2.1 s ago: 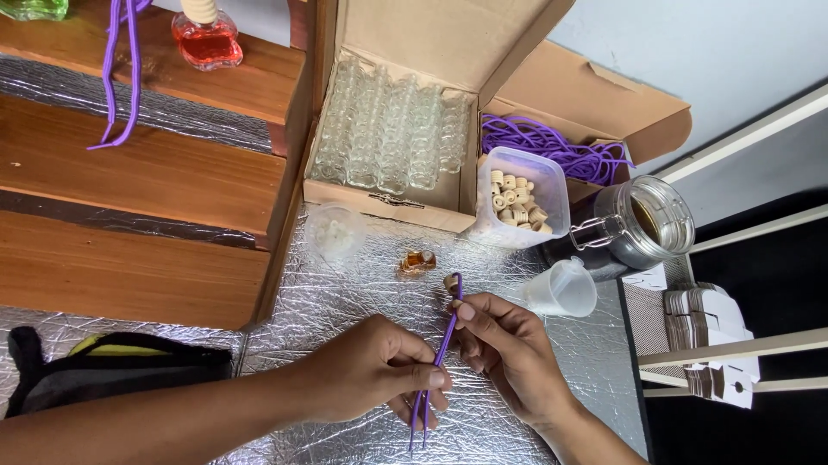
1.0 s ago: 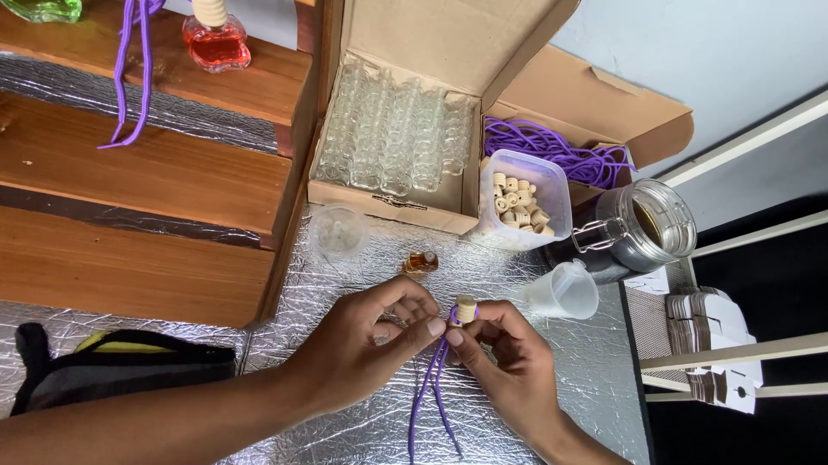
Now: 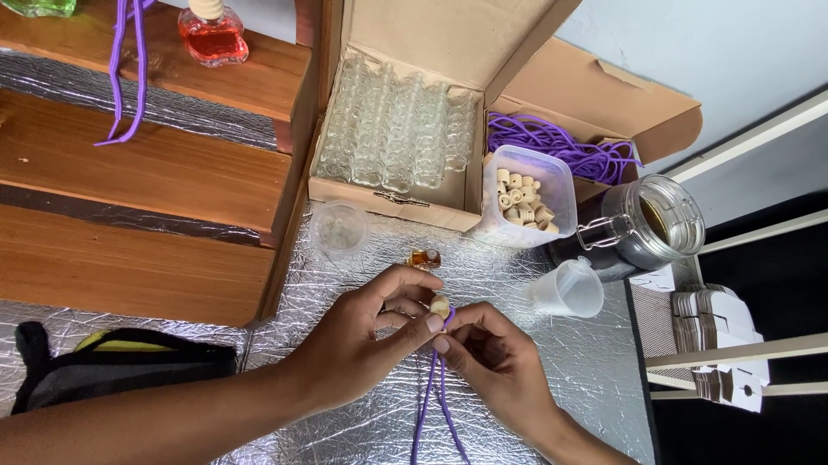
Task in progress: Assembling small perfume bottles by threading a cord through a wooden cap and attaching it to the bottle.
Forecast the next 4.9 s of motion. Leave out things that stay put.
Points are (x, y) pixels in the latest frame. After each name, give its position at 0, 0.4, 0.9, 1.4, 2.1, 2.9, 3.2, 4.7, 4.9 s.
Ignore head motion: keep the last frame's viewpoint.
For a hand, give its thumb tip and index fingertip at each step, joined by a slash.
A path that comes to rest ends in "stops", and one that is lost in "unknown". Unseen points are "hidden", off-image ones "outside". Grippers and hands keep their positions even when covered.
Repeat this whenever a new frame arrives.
wooden bottle cap: (440, 307) (467, 288) (459, 298) (471, 302) (481, 296) (464, 298) (453, 300) (474, 293) (474, 295)
left hand: (438, 324)/(444, 291) (450, 353)/(449, 347) (446, 358)/(445, 362) (445, 363)/(434, 371) (446, 369)/(438, 374) (447, 351)/(449, 359) (447, 359)/(451, 365) (447, 357)/(441, 361) (445, 359)/(436, 367)
right hand: (439, 349)/(440, 333) (460, 325)/(457, 322) (452, 335)/(451, 326) (462, 328)/(460, 312) (472, 321)/(470, 303) (458, 333)/(451, 313) (456, 331)/(446, 328) (470, 317)/(459, 321) (469, 317)/(463, 327)

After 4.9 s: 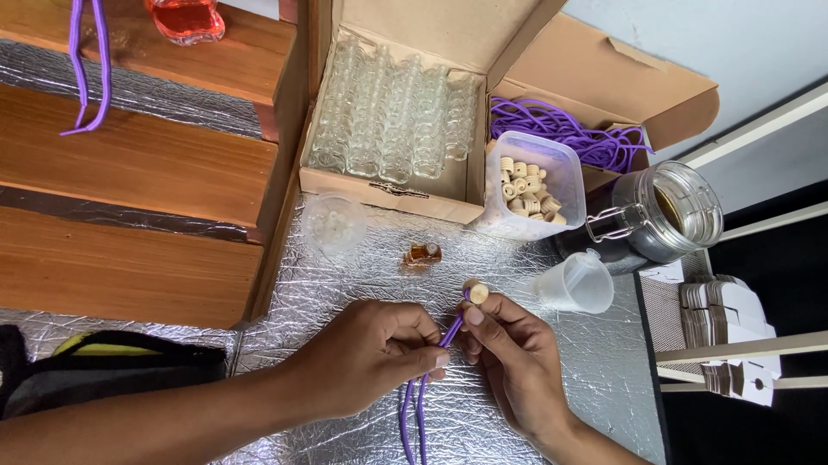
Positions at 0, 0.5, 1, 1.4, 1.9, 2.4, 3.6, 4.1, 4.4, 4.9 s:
wooden bottle cap: (476, 292) (473, 293) (471, 292) (471, 291) (475, 292) (442, 319) (439, 309) (486, 267) (486, 265) (478, 270)
purple cord: (433, 357) (437, 360) (437, 361) (436, 366) (431, 375) (418, 396) (432, 391) (477, 340) (481, 336) (484, 341)
small glass bottle of amber perfume: (422, 254) (422, 254) (422, 254) (422, 254) (422, 254) (422, 254) (422, 254) (422, 254) (423, 260) (436, 296)
left hand: (446, 362)/(436, 370) (448, 365)/(442, 374) (448, 368)/(438, 378) (448, 372)/(440, 379) (451, 367)/(451, 372) (445, 352)/(455, 316) (427, 328)/(442, 299) (420, 308)/(434, 297) (420, 303)/(433, 288) (426, 307)/(440, 286)
right hand: (471, 316)/(465, 327) (470, 320)/(462, 326) (468, 318)/(460, 324) (468, 319)/(458, 316) (473, 323)/(466, 338) (450, 350)/(437, 343) (434, 341)/(455, 315) (495, 290)/(488, 277) (493, 291)/(495, 281) (492, 291)/(486, 259)

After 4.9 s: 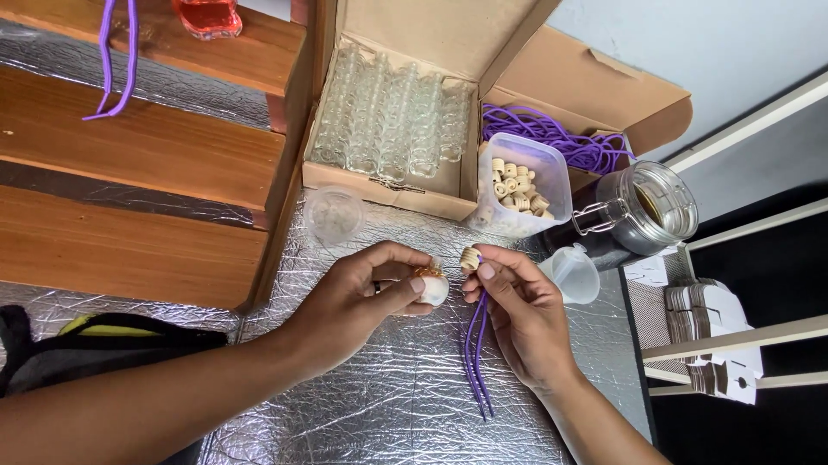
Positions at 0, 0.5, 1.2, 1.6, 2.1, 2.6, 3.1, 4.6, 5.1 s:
wooden bottle cap: (471, 258) (453, 276) (453, 286) stops
purple cord: (477, 325) (469, 342) (474, 355) stops
small glass bottle of amber perfume: (431, 284) (437, 304) (435, 309) (434, 310) (433, 307) (428, 303) (432, 305) stops
left hand: (423, 289)/(436, 272) (429, 306)/(444, 291) (425, 304)/(434, 288) (421, 303)/(438, 306) (425, 306)/(430, 300) (432, 316)/(426, 303) (439, 319)/(448, 307) (419, 296)/(431, 301) (434, 322)/(439, 299)
right hand: (484, 278)/(478, 248) (466, 294)/(461, 268) (460, 299)/(458, 277) (463, 299)/(457, 275) (463, 297)/(459, 273) (457, 301)/(456, 278) (461, 298)/(458, 276) stops

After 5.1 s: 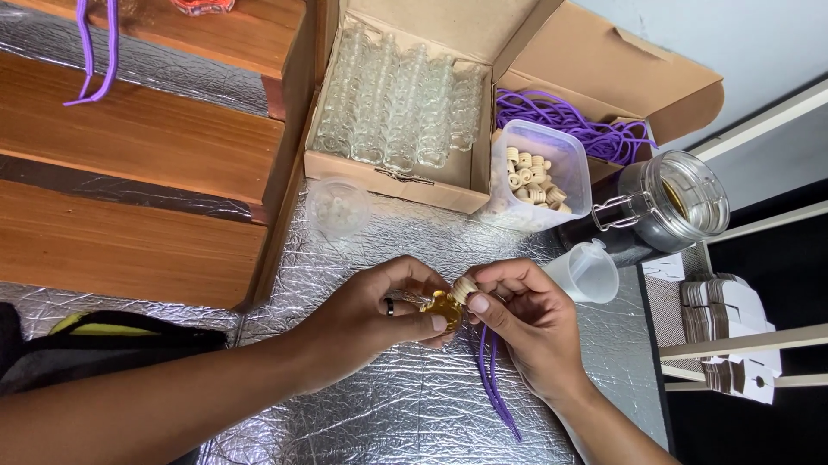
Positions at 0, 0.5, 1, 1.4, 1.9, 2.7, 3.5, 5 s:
purple cord: (488, 360) (489, 361) (489, 365) (490, 365) (487, 363) (488, 365) (488, 369) (399, 359)
right hand: (472, 305)/(477, 281) (473, 304)/(476, 280) (471, 306)/(462, 273) (474, 306)/(465, 275) (473, 307)/(472, 281) (473, 307)/(457, 281) (466, 313)/(456, 290) (453, 328)/(448, 305)

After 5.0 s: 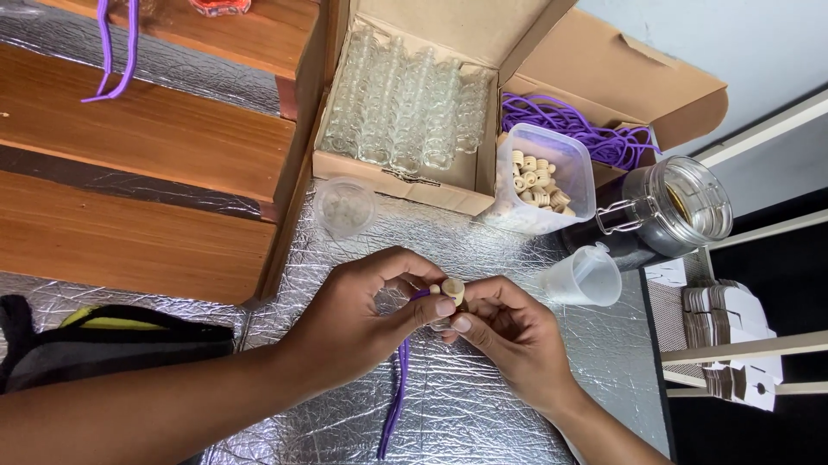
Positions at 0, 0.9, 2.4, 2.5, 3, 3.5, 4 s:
wooden bottle cap: (453, 289) (466, 278) (461, 286) (468, 282) (511, 249) (461, 274) (463, 270)
purple cord: (404, 355) (407, 341) (386, 296) (386, 291) (415, 231) (374, 263) (376, 263)
small glass bottle of amber perfume: (453, 314) (454, 305) (448, 306) (454, 300) (489, 266) (450, 286) (451, 281)
left hand: (448, 309)/(447, 288) (441, 291)/(451, 289) (437, 299)/(432, 305) (434, 286)/(429, 294) (400, 249)/(410, 225) (424, 307)/(435, 306) (424, 322)/(447, 301)
right hand: (457, 326)/(452, 303) (466, 313)/(472, 255) (460, 321)/(465, 285) (467, 314)/(474, 278) (500, 281)/(519, 244) (459, 308)/(463, 268) (467, 302)/(469, 263)

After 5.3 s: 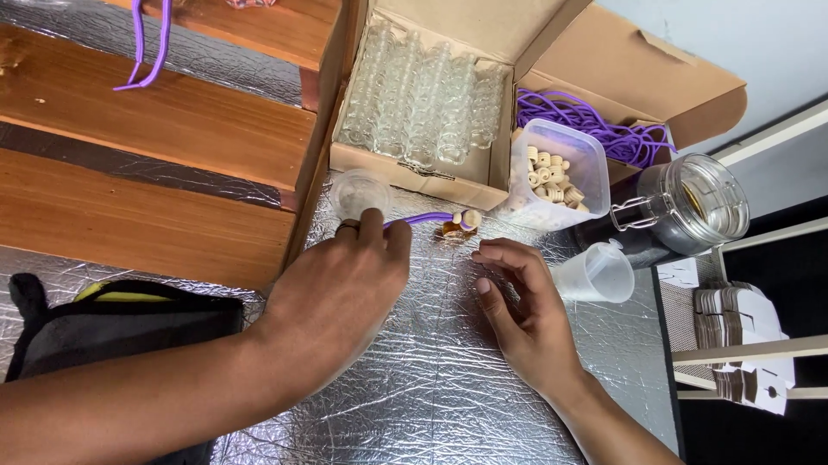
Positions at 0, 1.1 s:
purple cord: (405, 221) (377, 216)
left hand: (364, 264)/(379, 240) (433, 289)/(435, 249)
right hand: (483, 287)/(481, 255) (473, 293)/(464, 266)

